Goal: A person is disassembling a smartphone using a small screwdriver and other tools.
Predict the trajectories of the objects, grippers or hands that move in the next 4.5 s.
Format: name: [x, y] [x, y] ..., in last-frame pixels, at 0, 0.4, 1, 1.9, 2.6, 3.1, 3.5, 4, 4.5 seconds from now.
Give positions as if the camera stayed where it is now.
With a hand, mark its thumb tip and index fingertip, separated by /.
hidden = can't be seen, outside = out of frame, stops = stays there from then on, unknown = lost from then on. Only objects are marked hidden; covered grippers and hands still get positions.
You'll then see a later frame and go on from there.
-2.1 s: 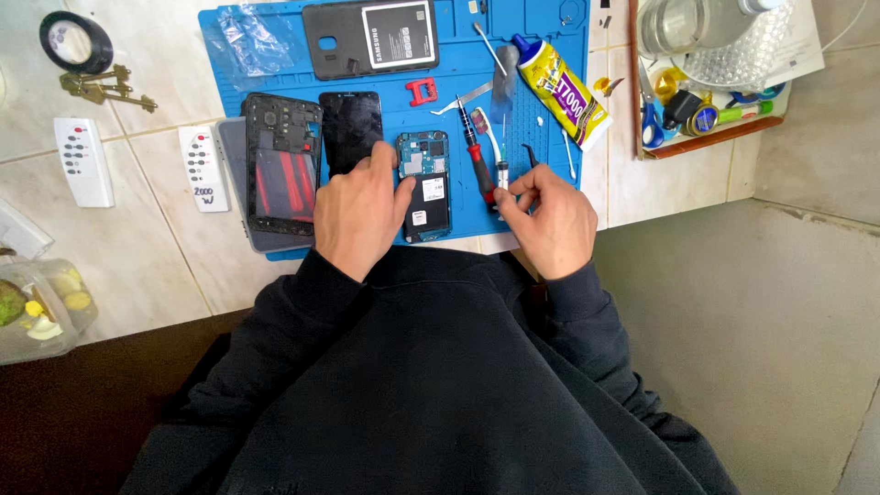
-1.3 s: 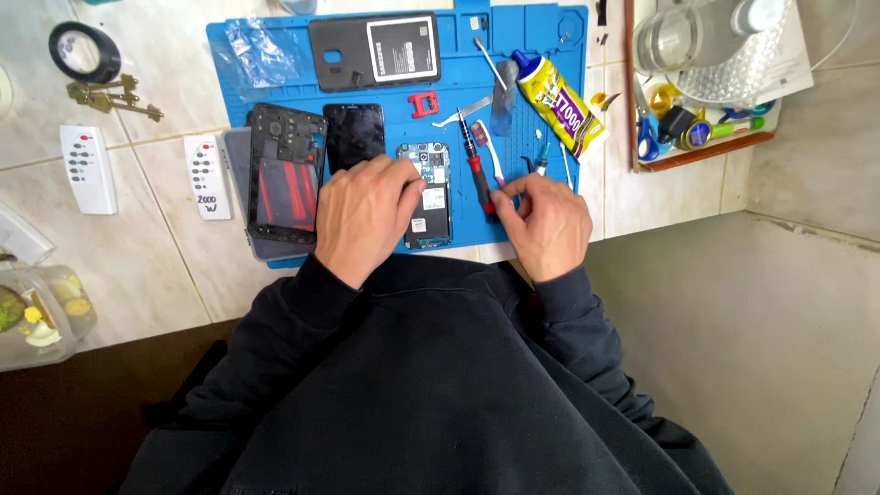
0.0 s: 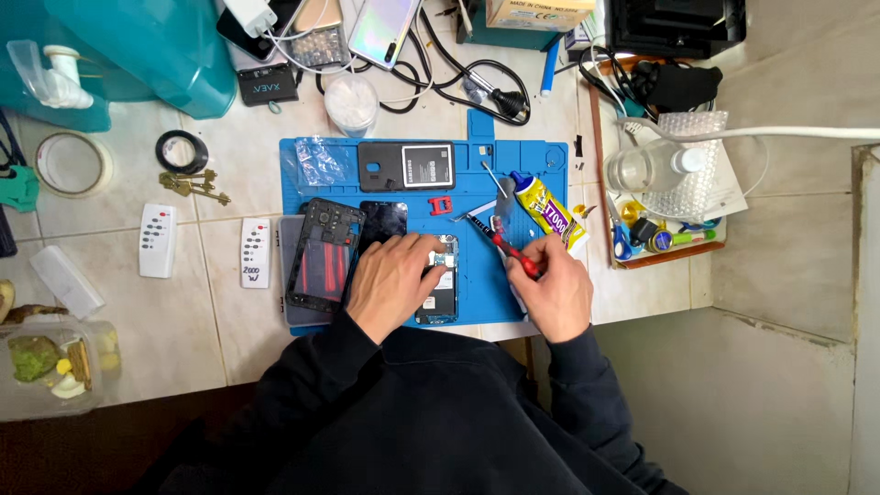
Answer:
red and black precision screwdriver: [509, 250] [537, 239] [515, 211] [511, 211] [516, 211] [532, 213] [476, 195] [465, 194] [458, 194]
left hand: [438, 268]/[440, 253] [443, 260]/[445, 238] [445, 244]/[436, 202] stops
right hand: [508, 264]/[527, 262] [543, 242]/[555, 231] [527, 211]/[529, 204] [520, 212]/[525, 205] [523, 212]/[528, 204] [537, 205]/[539, 205] [461, 199]/[469, 204] [449, 198]/[472, 209] [451, 200]/[466, 202]

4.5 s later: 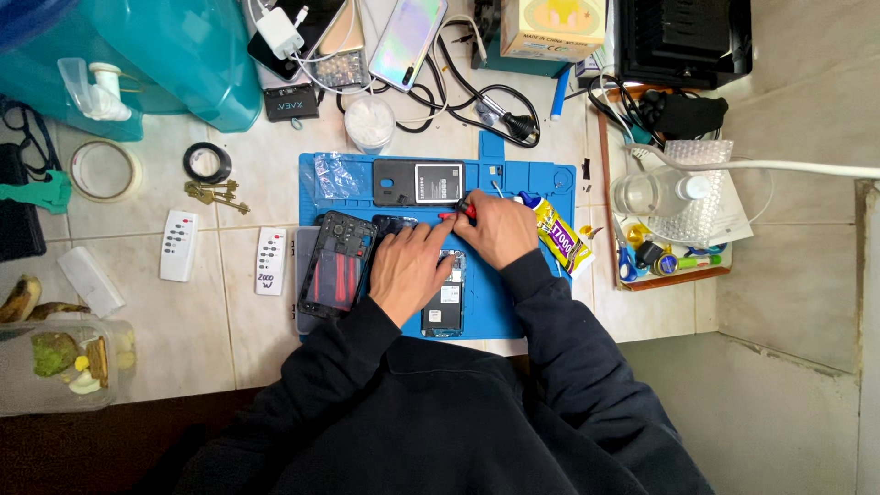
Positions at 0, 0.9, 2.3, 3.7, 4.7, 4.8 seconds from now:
red and black precision screwdriver: [467, 210] [502, 271] [596, 325] [594, 331] [563, 308] [565, 309]
left hand: [450, 258]/[450, 222] [470, 273]/[472, 272] [482, 311]/[482, 308] [479, 309]/[477, 304] [460, 295]/[460, 269] [448, 285]/[447, 255]
right hand: [461, 216]/[475, 218] [474, 264]/[475, 275] [695, 351]/[622, 314] [682, 366]/[621, 322] [575, 309]/[566, 296] [579, 312]/[568, 298]

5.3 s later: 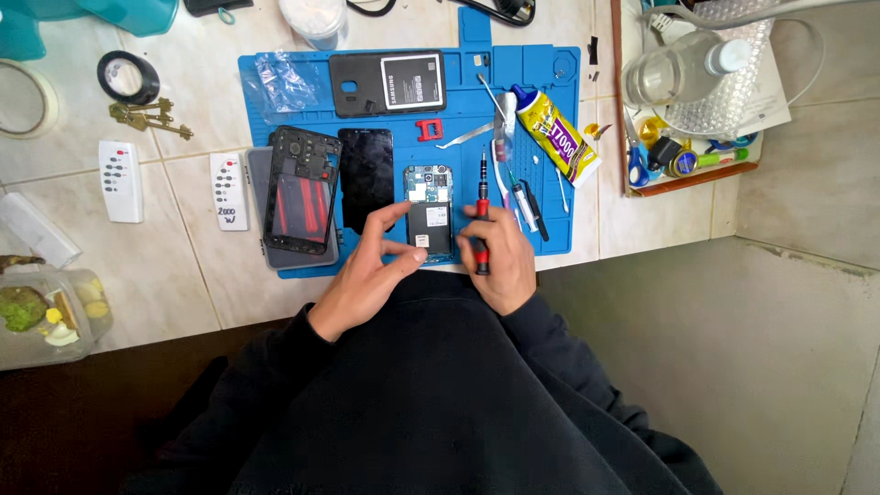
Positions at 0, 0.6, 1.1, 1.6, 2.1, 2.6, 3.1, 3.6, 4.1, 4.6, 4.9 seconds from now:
red and black precision screwdriver: [483, 217] [485, 209] [502, 208] [527, 244] [555, 249] [609, 269] [613, 243] [588, 235] [545, 226] [547, 231] [585, 211]
opened smartphone with exposed blue circuit board: [429, 214] [430, 217] [440, 214] [409, 253] [392, 252] [389, 254] [393, 251] [383, 273] [406, 287] [405, 288] [387, 272]
left hand: [423, 252]/[409, 205] [423, 228]/[407, 191] [414, 210]/[413, 193] [443, 223]/[434, 183] [435, 219]/[416, 180] [432, 222]/[418, 171] [429, 222]/[423, 163] [422, 223]/[444, 163] [424, 241]/[464, 164] [419, 233]/[486, 181] [419, 218]/[460, 183]
right hand: [460, 237]/[463, 234] [452, 229]/[468, 219] [462, 226]/[487, 216] [464, 262]/[508, 266] [511, 275]/[537, 273] [644, 310]/[635, 262] [616, 269]/[653, 243] [581, 263]/[610, 233] [490, 245]/[555, 237] [483, 250]/[559, 243] [541, 237]/[599, 220]

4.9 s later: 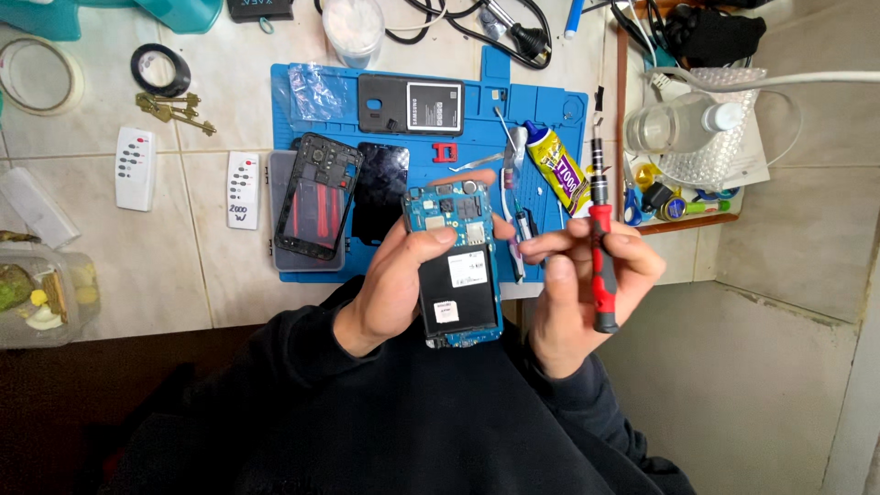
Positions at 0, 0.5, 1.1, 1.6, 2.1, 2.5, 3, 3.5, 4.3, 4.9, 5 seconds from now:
red and black precision screwdriver: [601, 237] [641, 277] [649, 282] [652, 299] [621, 279] [613, 264] [612, 255] [600, 273] [581, 275] [576, 287] [579, 285]
opened smartphone with exposed blue circuit board: [452, 264] [425, 236] [452, 269] [463, 289] [463, 276] [469, 275] [472, 273] [472, 277] [468, 268] stops
left hand: [451, 228]/[490, 200] [417, 192]/[451, 150] [452, 238]/[494, 181] [463, 259]/[511, 209] [476, 255]/[502, 194] [480, 259]/[510, 196] [485, 258]/[513, 197] [486, 255]/[510, 196] [477, 251]/[498, 184] stops
right hand: [558, 257]/[612, 246] [636, 291]/[652, 270] [666, 315]/[695, 294] [663, 310]/[796, 323] [629, 295]/[760, 306] [624, 281]/[746, 275] [624, 265]/[746, 264] [601, 291]/[737, 313] [624, 322]/[712, 329] [609, 328]/[701, 360] [599, 340]/[699, 346]

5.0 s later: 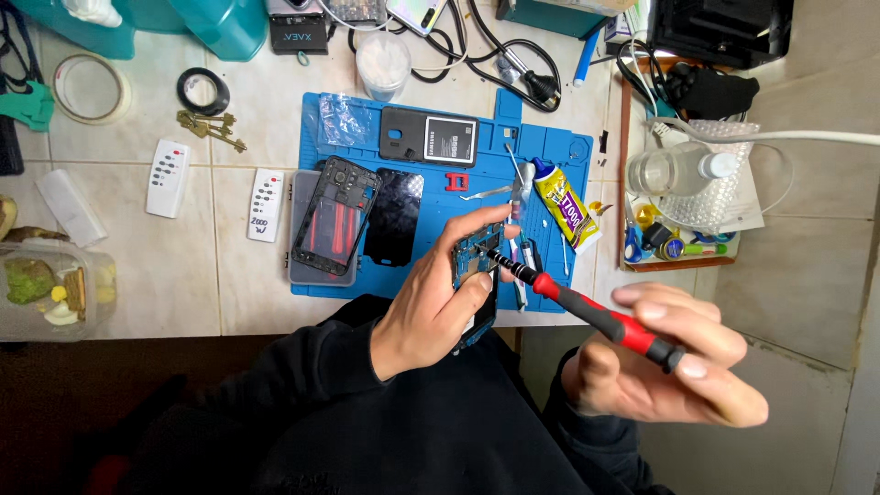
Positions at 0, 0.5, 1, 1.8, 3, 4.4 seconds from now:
red and black precision screwdriver: [580, 307] [585, 307] [581, 305] [576, 296] [570, 302] [607, 294]
right hand: [597, 357]/[688, 368] [593, 366]/[697, 366] [593, 370]/[693, 362] [593, 350]/[681, 357] [581, 329]/[673, 370] [644, 316]/[734, 327]

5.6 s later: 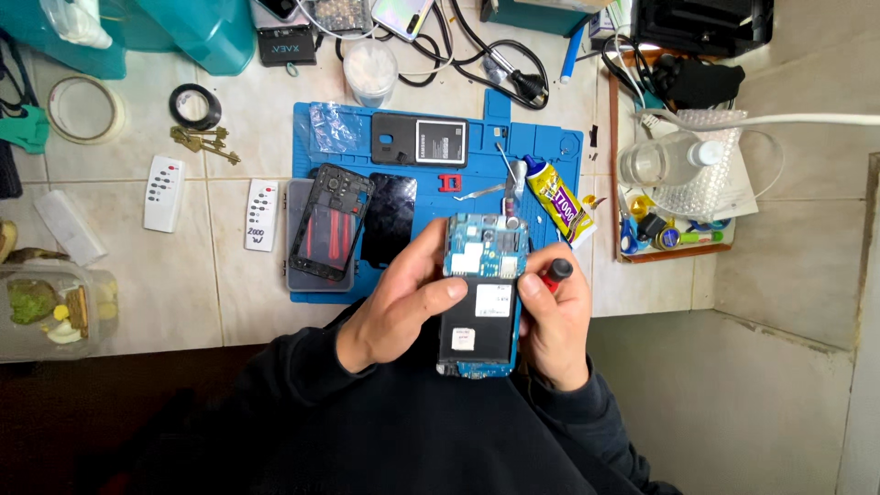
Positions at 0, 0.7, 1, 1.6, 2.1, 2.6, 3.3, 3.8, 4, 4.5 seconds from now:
red and black precision screwdriver: [553, 278] [544, 264] [551, 269] [551, 273] [554, 281] [556, 293] [554, 290] [517, 291] [516, 289] [516, 284]
opened smartphone with exposed blue circuit board: [483, 296] [496, 219] [499, 225] [491, 228] [488, 238] [491, 255] [489, 255] [456, 261] stops
left hand: [467, 281]/[490, 204] [480, 295]/[487, 205] [470, 299]/[492, 215] [464, 313]/[490, 217] [461, 308]/[487, 215] [467, 323]/[499, 252] [474, 321]/[502, 250] [451, 236]/[478, 178] [447, 231]/[466, 179] [448, 238]/[467, 190]
right hand: [525, 275]/[521, 276] [524, 261]/[529, 240] [524, 272]/[526, 245] [518, 276]/[520, 247] [517, 286]/[518, 258] [519, 302]/[527, 274] [516, 302]/[522, 276] [486, 296]/[487, 275] [490, 294]/[487, 273] [494, 291]/[493, 280]

